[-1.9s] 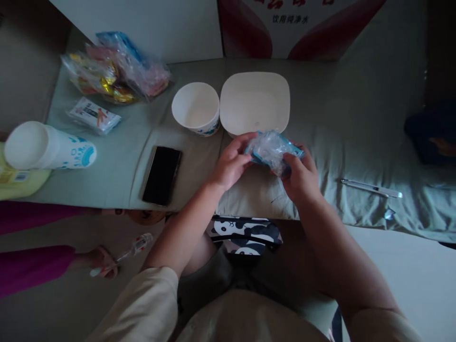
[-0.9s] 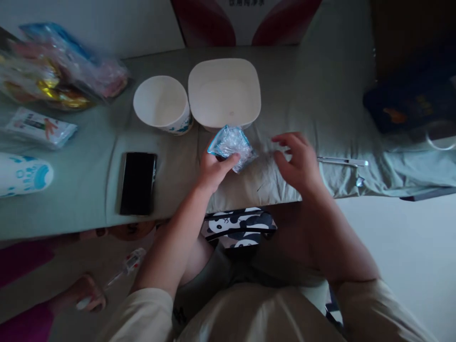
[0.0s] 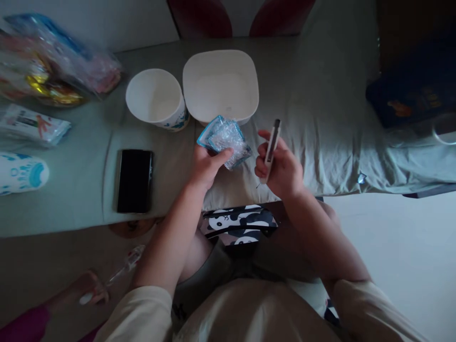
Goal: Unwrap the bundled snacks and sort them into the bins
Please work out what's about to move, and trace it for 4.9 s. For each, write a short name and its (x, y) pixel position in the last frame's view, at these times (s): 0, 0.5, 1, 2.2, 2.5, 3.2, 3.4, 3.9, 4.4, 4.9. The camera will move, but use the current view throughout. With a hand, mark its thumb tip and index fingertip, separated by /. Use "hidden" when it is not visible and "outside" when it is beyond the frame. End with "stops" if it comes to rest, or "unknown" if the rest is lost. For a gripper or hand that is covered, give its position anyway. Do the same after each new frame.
blue snack packets: (224, 142) (206, 142) (213, 142) (221, 146) (225, 147) (215, 139) (213, 138) (193, 127) (200, 140) (228, 163)
clear plastic wrap: (227, 140) (215, 139) (219, 139) (225, 144) (229, 145) (220, 135) (218, 135) (197, 122) (204, 134) (227, 158)
white utility knife: (271, 151) (245, 147) (240, 146) (240, 149) (243, 147) (234, 151) (231, 153) (236, 158) (272, 147) (280, 149)
left hand: (236, 146)/(226, 138) (224, 145)/(217, 140) (227, 144)/(219, 141) (235, 154)/(224, 139) (238, 159)/(230, 143) (226, 149)/(219, 141) (222, 147)/(214, 138) (198, 140)/(192, 129) (209, 154)/(202, 135) (226, 159)/(210, 136)
right hand: (269, 148)/(258, 137) (248, 154)/(245, 140) (245, 167)/(237, 152) (249, 162)/(240, 167) (248, 154)/(241, 159) (244, 160)/(238, 156) (242, 163)/(236, 156) (246, 164)/(238, 157) (280, 149)/(272, 141) (267, 155)/(257, 141)

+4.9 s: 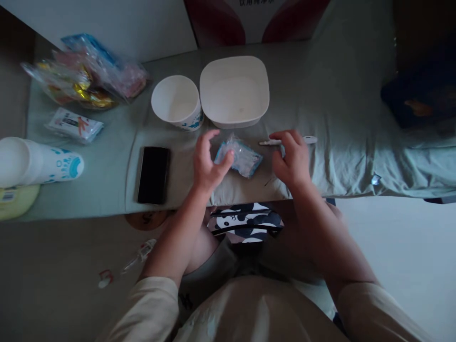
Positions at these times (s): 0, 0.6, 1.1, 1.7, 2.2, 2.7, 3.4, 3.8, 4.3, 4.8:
blue snack packets: (239, 158) (233, 160) (234, 160) (240, 154) (234, 164) (234, 166) (234, 166) (234, 166) (234, 166) (243, 162)
clear plastic wrap: (238, 155) (223, 153) (224, 156) (237, 150) (236, 163) (242, 153) (217, 185) (226, 196) (233, 188) (229, 189)
left hand: (237, 155)/(222, 134) (197, 134)/(203, 139) (209, 139)/(206, 131) (219, 151)/(217, 139) (220, 167)/(218, 168) (217, 155)/(219, 155) (219, 167)/(210, 182) (227, 189)/(226, 157) (221, 162)/(218, 172) (229, 154)/(226, 161)
right hand: (276, 153)/(267, 139) (248, 166)/(239, 152) (252, 159)/(249, 162) (261, 153)/(264, 133) (263, 172)/(257, 173) (274, 150)/(262, 151) (255, 181)/(258, 188) (257, 178)/(258, 177) (236, 196)/(231, 186) (243, 182)/(242, 160)

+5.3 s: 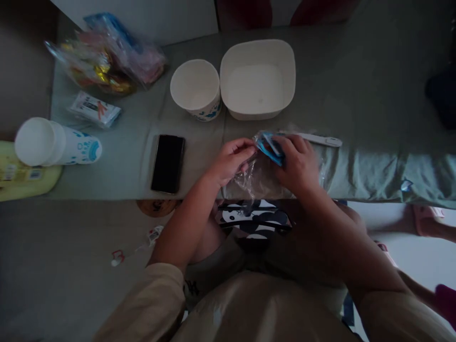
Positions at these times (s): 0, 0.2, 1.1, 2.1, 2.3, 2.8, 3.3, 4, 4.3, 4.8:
blue snack packets: (270, 148) (287, 143) (240, 99) (245, 105) stops
clear plastic wrap: (258, 176) (255, 167) (263, 168) (257, 145) (247, 139) (281, 139) (283, 150) (263, 126) (261, 135) (274, 134)
left hand: (256, 147)/(255, 148) (239, 136)/(240, 138) (244, 139)/(244, 143) (236, 148)/(235, 153) (189, 118)/(215, 127) (254, 142)/(241, 131) (244, 152)/(251, 137) (206, 108)/(219, 132) (204, 110)/(223, 134) (235, 140)/(223, 122)
right hand: (276, 159)/(271, 139) (283, 150)/(280, 134) (244, 108)/(244, 96) (307, 138)/(310, 123) (316, 137)/(304, 120) (298, 137)/(303, 138) (309, 135)/(311, 135) (317, 130)/(315, 121) (327, 132)/(336, 108) (338, 132)/(344, 116)

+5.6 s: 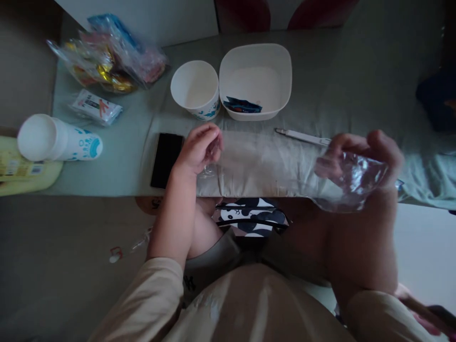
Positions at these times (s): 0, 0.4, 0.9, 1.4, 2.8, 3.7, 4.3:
clear plastic wrap: (292, 166) (256, 181) (268, 148) (274, 155) (272, 144) (263, 154) (276, 132)
left hand: (222, 122)/(217, 138) (249, 131)/(245, 151) (225, 114)/(262, 141) (259, 148)/(256, 151) (255, 142)/(252, 138) (234, 125)/(237, 144) (245, 134)/(238, 131)
right hand: (361, 114)/(335, 150) (256, 194)/(263, 192) (269, 145)/(274, 150) (289, 153)/(280, 154) (280, 141)/(278, 138) (311, 131)/(285, 153) (285, 136)/(293, 143)

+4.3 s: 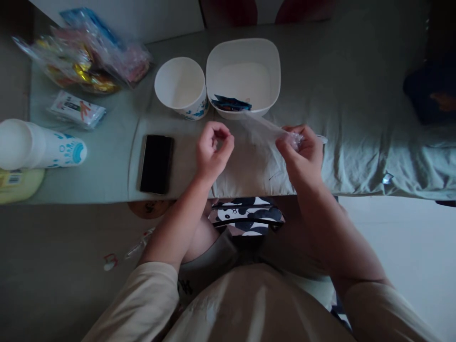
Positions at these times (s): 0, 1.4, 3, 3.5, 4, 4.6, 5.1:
clear plastic wrap: (267, 130) (258, 143) (187, 104) stops
wrapped bundle of yellow snack bars: (56, 59) (56, 59) (56, 59) (18, 50) outside (245, 183) (236, 157)
left hand: (234, 134)/(228, 131) (263, 154)/(254, 144) (155, 43)/(160, 50) unknown
right hand: (275, 135)/(284, 142) (258, 145)/(268, 145) (257, 143)/(258, 148) (244, 148)/(249, 155) (241, 148)/(246, 154) (269, 153)/(255, 137) (250, 142)/(258, 145)

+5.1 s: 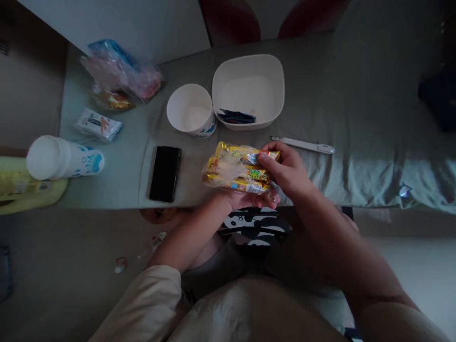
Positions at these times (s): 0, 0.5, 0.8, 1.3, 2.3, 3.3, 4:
wrapped bundle of yellow snack bars: (239, 168) (243, 145) (237, 149) (229, 151) (248, 150) (272, 171) (259, 161)
left hand: (264, 162)/(275, 190) (227, 139)/(244, 133) (246, 146)/(247, 134) (237, 145)/(243, 136) (258, 156)/(248, 140) (278, 193)/(278, 169) (272, 177)/(256, 131)
right hand: (253, 155)/(262, 156) (268, 146)/(274, 150) (258, 159)/(263, 161) (261, 173)/(249, 158) (248, 167)/(264, 142) (282, 150)/(271, 136) (269, 152)/(257, 152)

